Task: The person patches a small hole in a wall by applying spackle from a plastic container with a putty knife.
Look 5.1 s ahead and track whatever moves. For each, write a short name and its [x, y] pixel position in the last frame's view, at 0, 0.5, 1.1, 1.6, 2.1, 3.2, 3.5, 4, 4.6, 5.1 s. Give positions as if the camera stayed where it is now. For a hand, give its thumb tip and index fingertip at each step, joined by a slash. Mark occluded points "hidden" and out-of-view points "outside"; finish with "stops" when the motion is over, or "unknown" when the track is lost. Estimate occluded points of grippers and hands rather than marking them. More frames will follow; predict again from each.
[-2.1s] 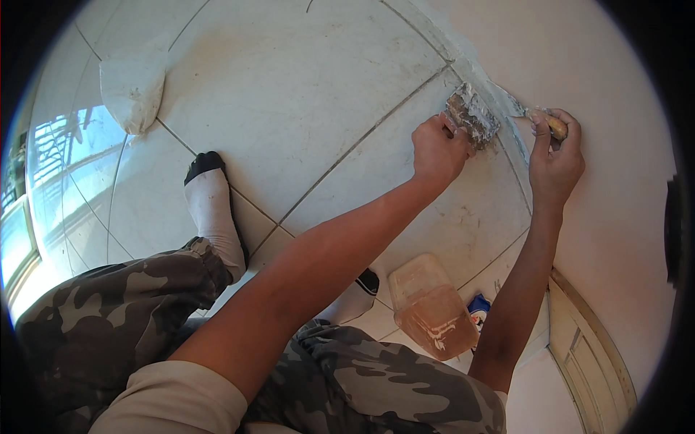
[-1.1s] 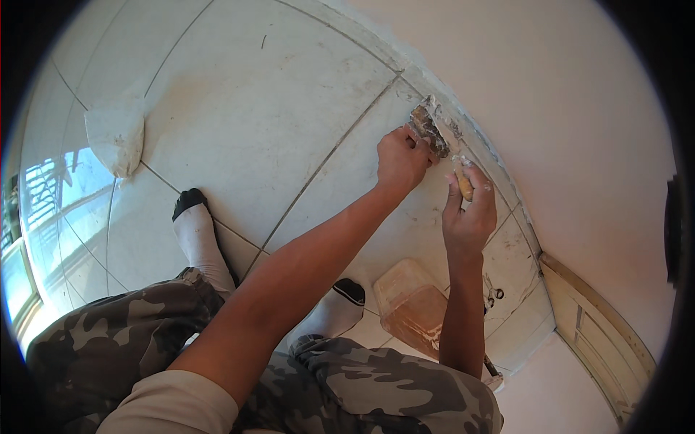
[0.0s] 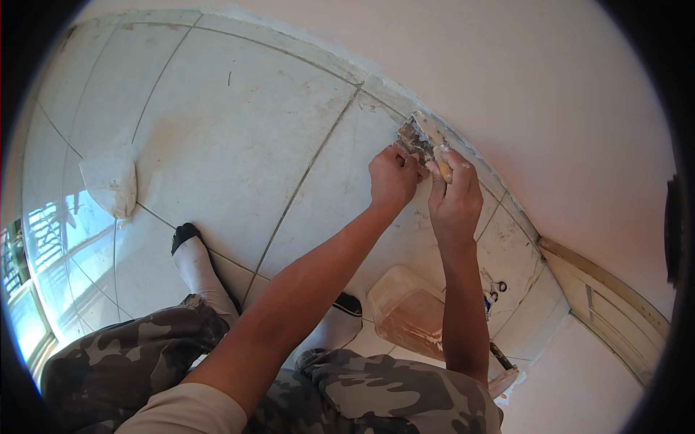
putty knife with wooden handle: [437, 146] [444, 145] [467, 121] [459, 124] [462, 120] [460, 120] [458, 121] [463, 116] stops
right hand: [431, 163]/[445, 156] [440, 155]/[455, 149] [472, 118]/[484, 113] [465, 120]/[476, 114] [466, 114]/[478, 109] [465, 117]/[477, 110] [461, 117]/[475, 110] [469, 113]/[480, 106] [466, 113]/[478, 108] [473, 111]/[484, 105]

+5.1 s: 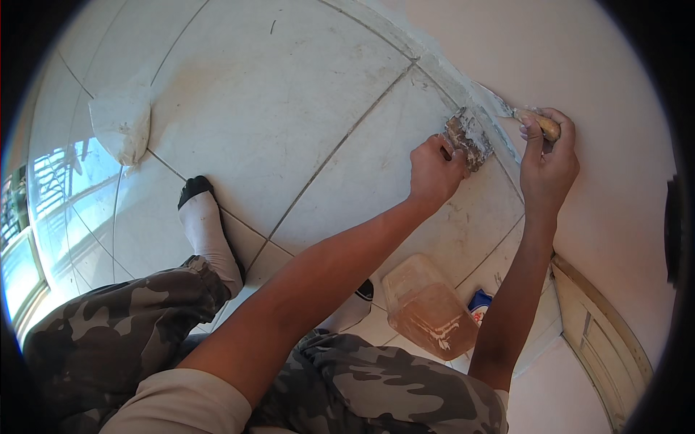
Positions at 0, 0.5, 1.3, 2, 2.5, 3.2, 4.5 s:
putty knife with wooden handle: [520, 114] [504, 103] [488, 88] [478, 75] [484, 70] [484, 67] [501, 82]
right hand: [528, 115]/[539, 111] [514, 102]/[527, 99] [494, 86]/[510, 82] [479, 67]/[496, 63] [488, 63]/[504, 59] [486, 58]/[502, 54] [506, 78]/[521, 74]

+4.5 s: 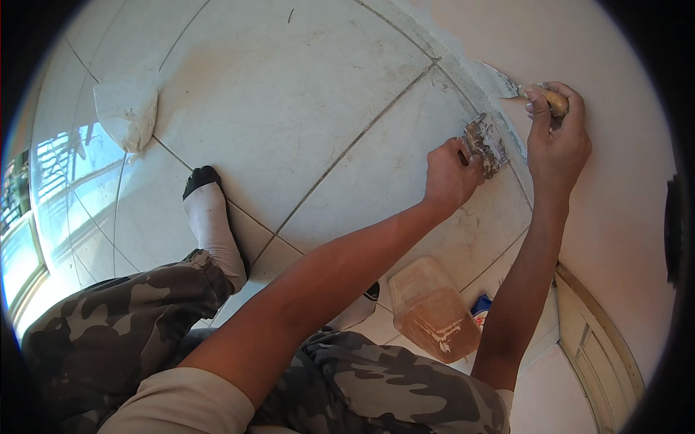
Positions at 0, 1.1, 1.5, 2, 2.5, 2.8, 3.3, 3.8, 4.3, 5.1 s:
putty knife with wooden handle: [525, 92] [513, 88] [519, 89] [511, 84] [522, 87] [504, 79] [508, 80] [580, 174] [556, 290] [513, 327]
wide rusty metal scraper: [484, 145] [485, 146] [485, 146] [485, 146] [484, 145] [484, 145] [485, 145] [479, 148] [430, 135] [394, 165]
left hand: [473, 157]/[471, 163] [474, 158]/[472, 162] [474, 159]/[470, 165] [475, 159]/[471, 165] [474, 157]/[471, 163] [473, 158]/[470, 163] [473, 158]/[470, 162] [469, 159]/[467, 165] [421, 125]/[411, 123] [378, 161]/[375, 162]
right hand: [531, 88]/[545, 86] [520, 86]/[534, 83] [529, 88]/[541, 84] [520, 81]/[534, 79] [526, 85]/[542, 82] [510, 74]/[525, 71] [517, 78]/[530, 74] [601, 200]/[610, 195] [567, 315]/[568, 310] [511, 348]/[519, 342]

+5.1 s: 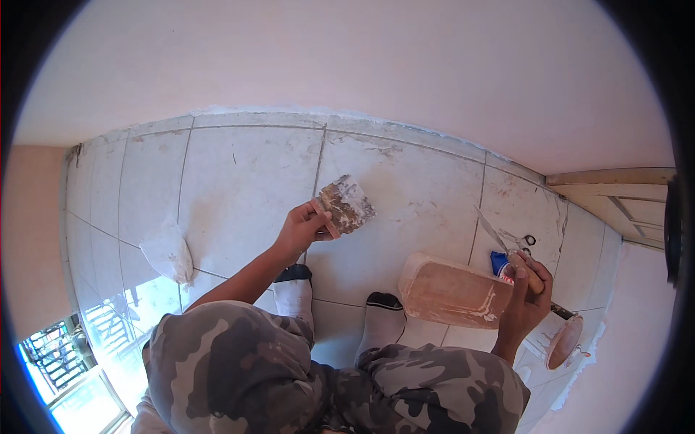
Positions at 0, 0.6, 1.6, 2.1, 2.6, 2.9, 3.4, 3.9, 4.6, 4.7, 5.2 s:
putty knife with wooden handle: [510, 253] [464, 303] [427, 288] [426, 288] [425, 283] [427, 280] [415, 293] [416, 296] [426, 274] [422, 278] [407, 286]
wide rusty metal scraper: [343, 206] [401, 215] [386, 227] [390, 231] [392, 230] [392, 230] [395, 251] [379, 237] [385, 207] [383, 217] [386, 221]
rectangular plastic spackle container: [454, 292] [454, 292] [454, 292] [454, 292] [454, 292] [454, 292] [432, 309] [435, 307] [433, 290] stops
left hand: [330, 211]/[331, 212] [383, 212]/[378, 216] [369, 221]/[367, 224] [372, 227]/[368, 230] [374, 230]/[371, 233] [376, 229]/[373, 232] [379, 247]/[378, 248] [368, 239]/[365, 242] [372, 216]/[368, 216] [372, 226]/[365, 224] [384, 250]/[377, 225]
right hand: [522, 270]/[528, 261] [474, 306]/[478, 304] [422, 300]/[432, 285] [417, 296]/[427, 282] [416, 291]/[426, 282] [419, 286]/[429, 280] [411, 295]/[420, 287] [413, 306]/[421, 292] [418, 284]/[433, 268] [411, 289]/[426, 273] [399, 296]/[412, 281]

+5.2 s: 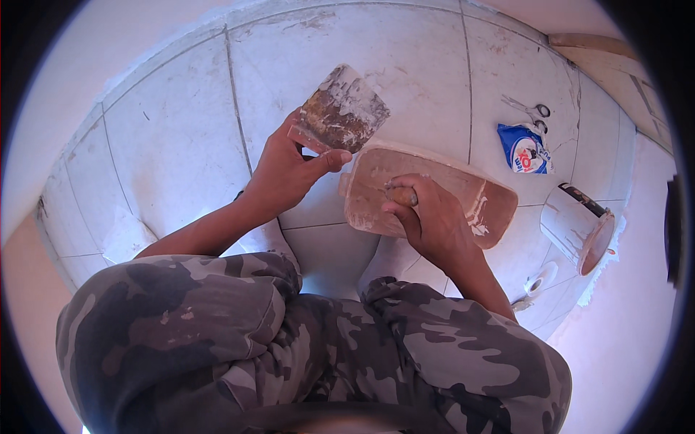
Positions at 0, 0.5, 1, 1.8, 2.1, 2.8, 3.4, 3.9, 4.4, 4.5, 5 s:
putty knife with wooden handle: [393, 193] [386, 188] [393, 180] [407, 183] [441, 183] [411, 193] [386, 184] [396, 192] [411, 205] [416, 204] [483, 152]
wide rusty metal scraper: [341, 112] [341, 110] [348, 114] [346, 112] [339, 111] [329, 111] [329, 113] [332, 112] [334, 112] [332, 110] [368, 87]
left hand: [348, 152]/[332, 121] [352, 157]/[333, 123] [357, 156]/[339, 118] [357, 155]/[339, 118] [355, 157]/[334, 120] [346, 156]/[336, 142] [349, 154]/[340, 143] [351, 155]/[341, 140] [352, 157]/[338, 133] [351, 155]/[337, 130] [337, 73]/[346, 85]
right hand: [385, 209]/[398, 186] [379, 201]/[391, 178] [386, 188]/[398, 169] [411, 163]/[417, 162] [480, 162]/[472, 162] [420, 200]/[420, 188] [406, 200]/[397, 182] [416, 205]/[399, 186] [429, 215]/[417, 197] [435, 217]/[423, 199] [477, 175]/[480, 145]

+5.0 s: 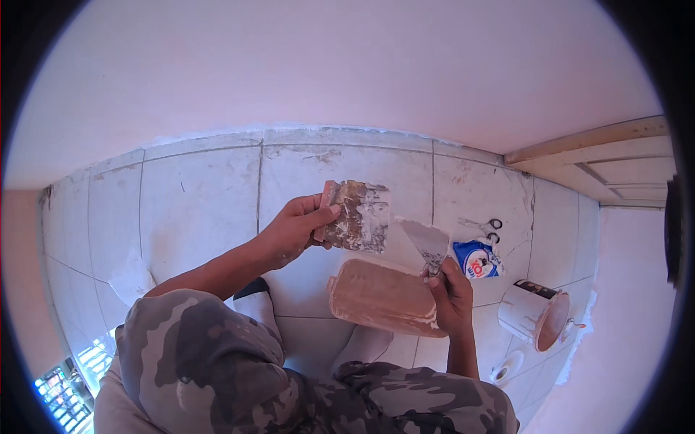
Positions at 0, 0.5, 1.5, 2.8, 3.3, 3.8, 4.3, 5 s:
putty knife with wooden handle: [433, 263] [414, 236] [455, 219] [381, 168] [355, 154] [340, 153] [346, 158] [347, 140]
wide rusty metal scraper: [355, 216] [359, 213] [345, 189] [343, 157] [344, 162] [342, 159] [337, 156] [341, 152]
left hand: [336, 204]/[340, 213] [342, 203]/[354, 206] [335, 195]/[340, 192] [340, 169]/[345, 173] [343, 169]/[345, 172] [345, 168]/[345, 172] [342, 165]/[342, 167] [345, 162]/[346, 165]
right hand: [429, 280]/[431, 257] [432, 252]/[416, 231] [454, 248]/[459, 219] [402, 187]/[390, 169] [369, 176]/[363, 155] [346, 174]/[351, 156] [349, 181]/[355, 163] [347, 147]/[353, 136]

